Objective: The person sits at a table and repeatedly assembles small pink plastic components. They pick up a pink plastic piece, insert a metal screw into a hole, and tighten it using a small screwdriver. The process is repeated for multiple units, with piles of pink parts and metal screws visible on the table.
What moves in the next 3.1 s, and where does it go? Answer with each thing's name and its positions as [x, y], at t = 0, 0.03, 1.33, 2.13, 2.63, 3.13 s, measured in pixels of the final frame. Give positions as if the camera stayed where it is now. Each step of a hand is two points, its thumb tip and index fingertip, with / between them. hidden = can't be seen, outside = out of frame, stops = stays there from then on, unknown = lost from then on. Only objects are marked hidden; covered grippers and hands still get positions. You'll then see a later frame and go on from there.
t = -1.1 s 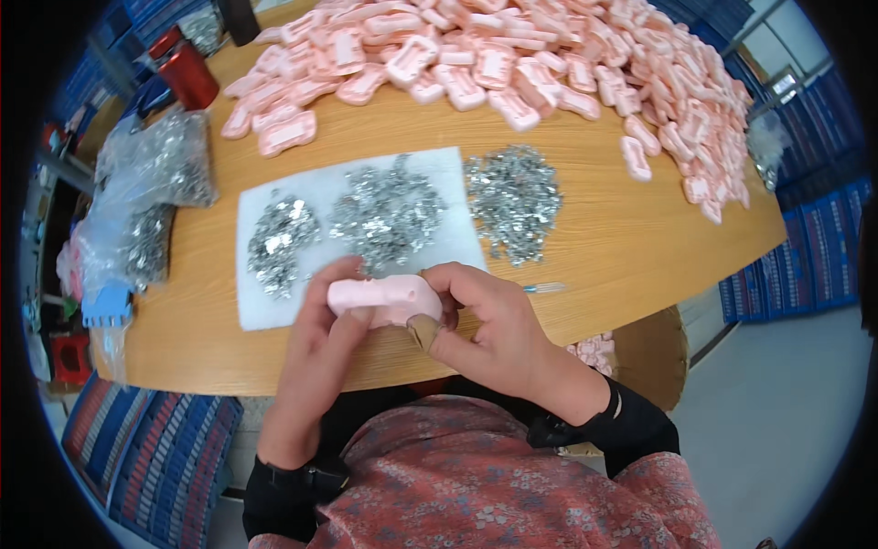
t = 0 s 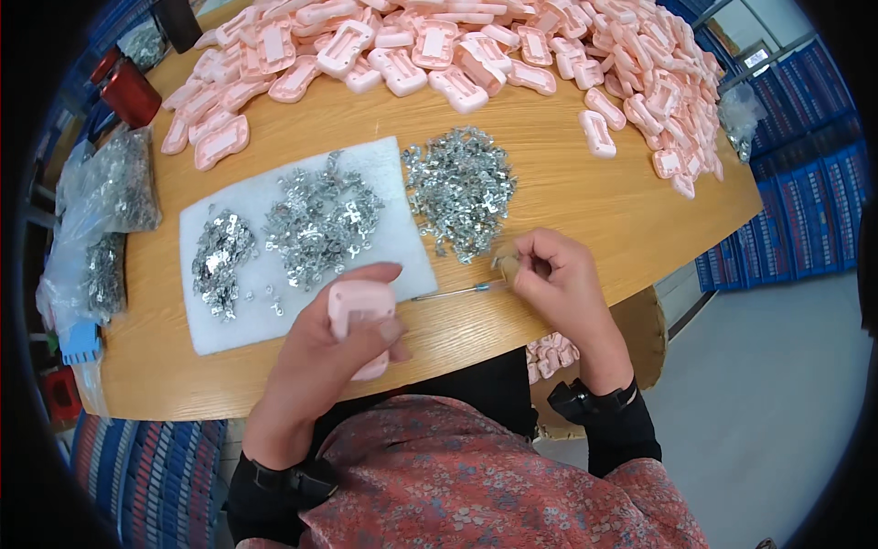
pink plastic casing: [362, 324] [364, 320] [375, 314] [396, 320] [398, 319] [404, 321]
small screwdriver with blue and clear handle: [476, 288] [475, 288] [447, 297] [414, 293] [413, 289] hidden
left hand: [391, 323]/[395, 278] [397, 318]/[397, 271] [334, 259]/[396, 251] [362, 266]/[413, 264] [365, 264]/[417, 270] [377, 270]/[424, 284]
right hand: [509, 272]/[509, 259] [503, 279]/[504, 265] [425, 302]/[419, 283] [418, 308]/[413, 285] [421, 297]/[416, 283] [426, 302]/[416, 287]

